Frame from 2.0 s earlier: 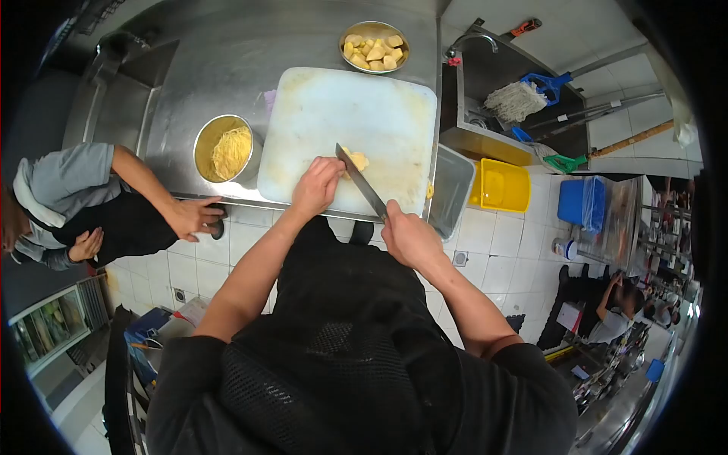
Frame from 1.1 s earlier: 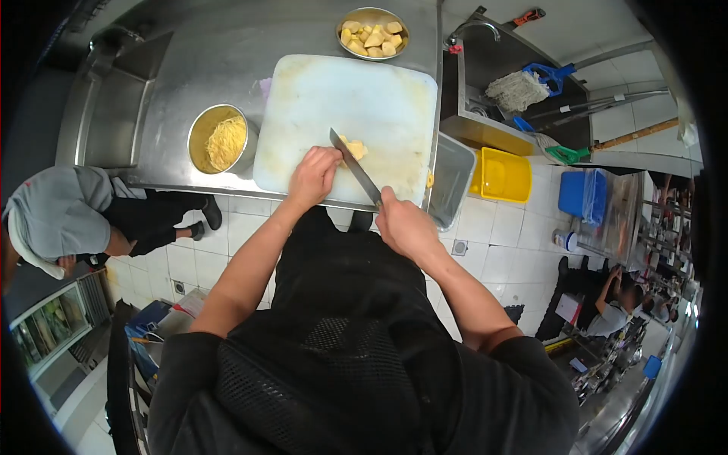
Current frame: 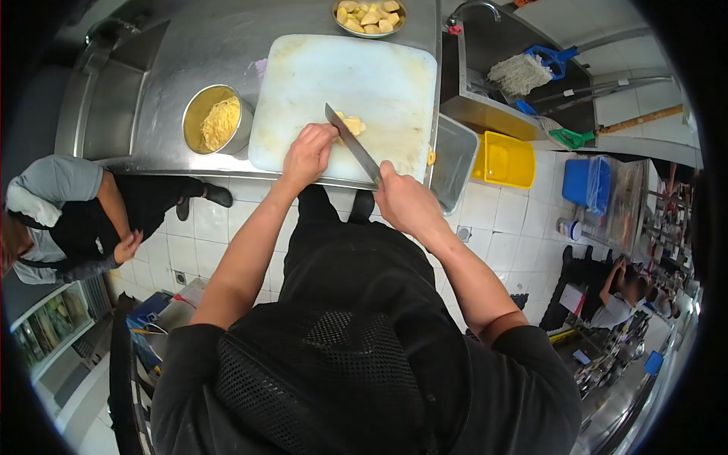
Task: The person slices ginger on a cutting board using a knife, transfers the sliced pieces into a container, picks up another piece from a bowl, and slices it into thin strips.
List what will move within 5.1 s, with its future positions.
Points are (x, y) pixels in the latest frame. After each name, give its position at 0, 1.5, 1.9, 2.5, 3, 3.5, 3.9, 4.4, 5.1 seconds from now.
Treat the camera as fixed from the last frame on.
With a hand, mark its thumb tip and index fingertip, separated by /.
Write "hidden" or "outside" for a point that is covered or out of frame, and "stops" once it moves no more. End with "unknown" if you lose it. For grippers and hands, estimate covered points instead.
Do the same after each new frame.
steel cleaver with dark handle: (356, 148) (357, 149) (347, 142) (355, 147) (344, 139) (347, 140) (343, 137) stops
right hand: (383, 189)/(391, 180) (382, 189)/(388, 181) (370, 179)/(375, 172) (383, 187)/(389, 179) (366, 177)/(370, 168) (370, 181)/(373, 171) (364, 179)/(367, 170) (363, 176)/(367, 165) (365, 173)/(367, 164)

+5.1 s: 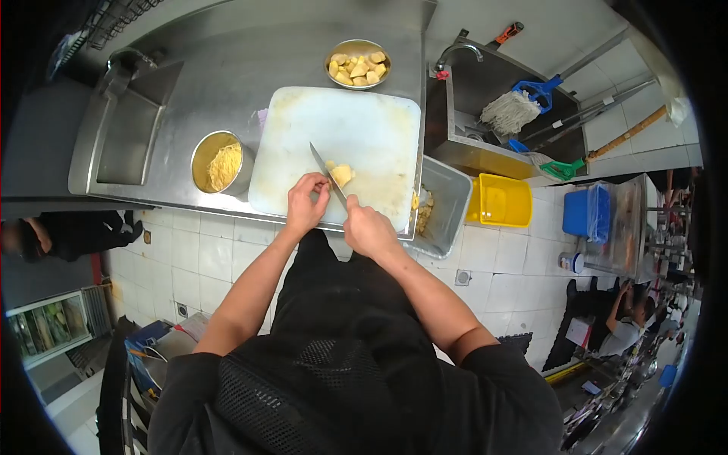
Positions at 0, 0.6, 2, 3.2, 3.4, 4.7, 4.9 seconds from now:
steel cleaver with dark handle: (331, 181) (336, 188) (333, 181) (353, 172) (349, 167) (350, 185) (351, 192)
right hand: (352, 217)/(354, 208) (357, 219)/(362, 211) (357, 220)/(358, 211) (359, 200)/(363, 201) (356, 193)/(359, 193) (360, 210)/(366, 207) (363, 219)/(369, 217)

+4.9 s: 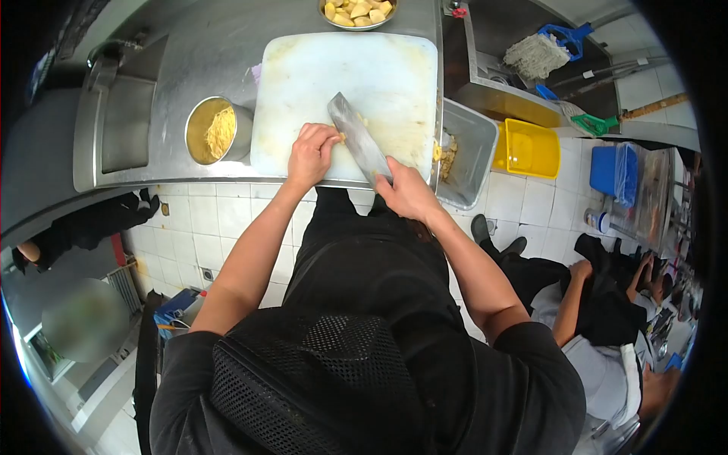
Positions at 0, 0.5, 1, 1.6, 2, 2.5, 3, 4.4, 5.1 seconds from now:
steel cleaver with dark handle: (363, 144) (361, 152) (372, 149) (398, 136) (386, 139) (391, 141) (391, 129) stops
peeled ginger piece: (342, 136) (353, 124) (355, 125) (356, 127) (354, 129) (352, 130) (349, 125) (353, 126) (360, 130)
left hand: (335, 134)/(336, 133) (335, 133)/(335, 133) (337, 132)/(337, 129) (363, 137)/(355, 107) (361, 144)/(360, 113) (359, 140)/(354, 111) (341, 107)/(349, 102) (345, 129)/(346, 118) (357, 142)/(364, 112)
right hand: (378, 175)/(385, 171) (379, 184)/(388, 180) (391, 180)/(397, 175) (406, 172)/(411, 172) (386, 174)/(396, 172) (398, 178)/(406, 173) (405, 171)/(409, 165) stops

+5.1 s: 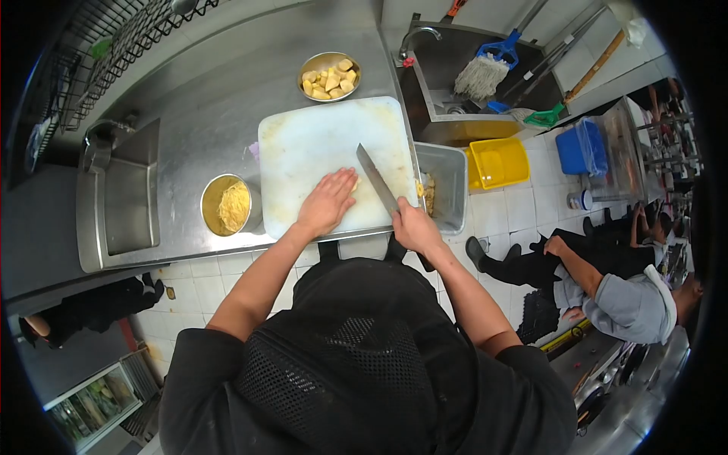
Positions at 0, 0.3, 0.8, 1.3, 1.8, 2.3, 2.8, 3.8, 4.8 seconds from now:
steel cleaver with dark handle: (379, 182) (377, 183) (367, 185) (374, 192) (378, 189) (383, 168) (385, 174) (382, 174) (387, 162)
left hand: (353, 196)/(353, 170) (340, 187)/(346, 168) (336, 194)/(351, 181) (335, 191)/(352, 180) (354, 187)/(367, 173) (333, 174)/(345, 170) (328, 190)/(345, 190) (340, 202)/(335, 183) (336, 198)/(328, 176)
right hand: (395, 212)/(401, 208) (397, 216)/(400, 210) (388, 221)/(391, 215) (396, 225)/(398, 215) (403, 217)/(403, 205) (410, 202)/(410, 192) (409, 211)/(410, 202) (406, 206)/(410, 195) (424, 187)/(421, 174)

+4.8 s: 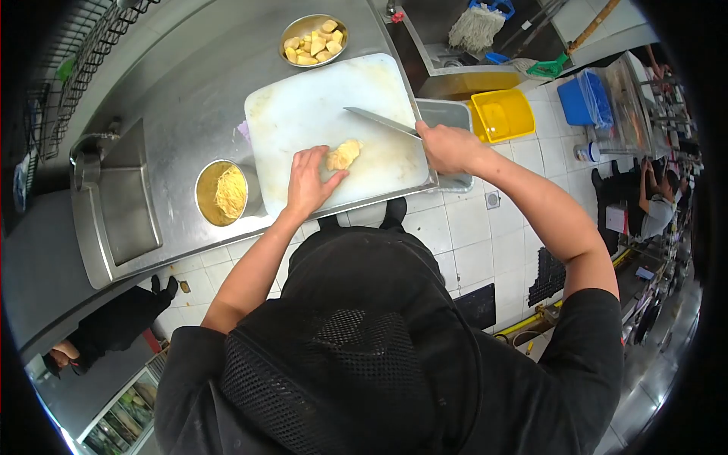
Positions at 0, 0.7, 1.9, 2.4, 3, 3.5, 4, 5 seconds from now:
steel cleaver with dark handle: (389, 123) (388, 136) (384, 131) (385, 135) (385, 134) (384, 135) (385, 130) (359, 150)
left hand: (338, 168)/(326, 146) (330, 164)/(322, 148) (335, 171)/(331, 161) (326, 174)/(323, 165) (318, 156)/(322, 149) (315, 155)/(321, 152) (319, 168)/(330, 163) (339, 161)/(352, 148)
right hand: (432, 146)/(427, 133) (414, 166)/(418, 158) (409, 161)/(413, 151) (408, 161)/(411, 151) (409, 163)/(412, 154) (409, 163)/(413, 152) (410, 161)/(414, 153) (401, 186)/(400, 175)

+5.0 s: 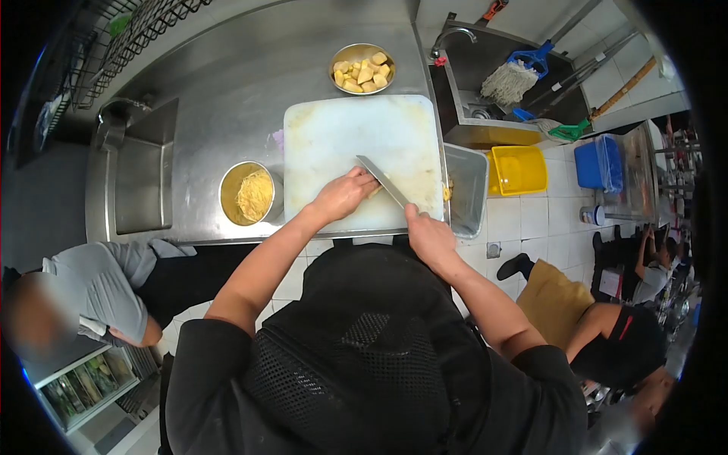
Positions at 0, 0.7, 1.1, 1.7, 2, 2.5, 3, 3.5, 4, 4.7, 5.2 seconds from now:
right hand: (416, 224)/(417, 214) (415, 215)/(415, 211) (416, 219)/(416, 215) (414, 214)/(412, 205) (416, 220)/(414, 214) (417, 218)/(415, 212) (413, 208)/(412, 200) (416, 225)/(414, 217) stops

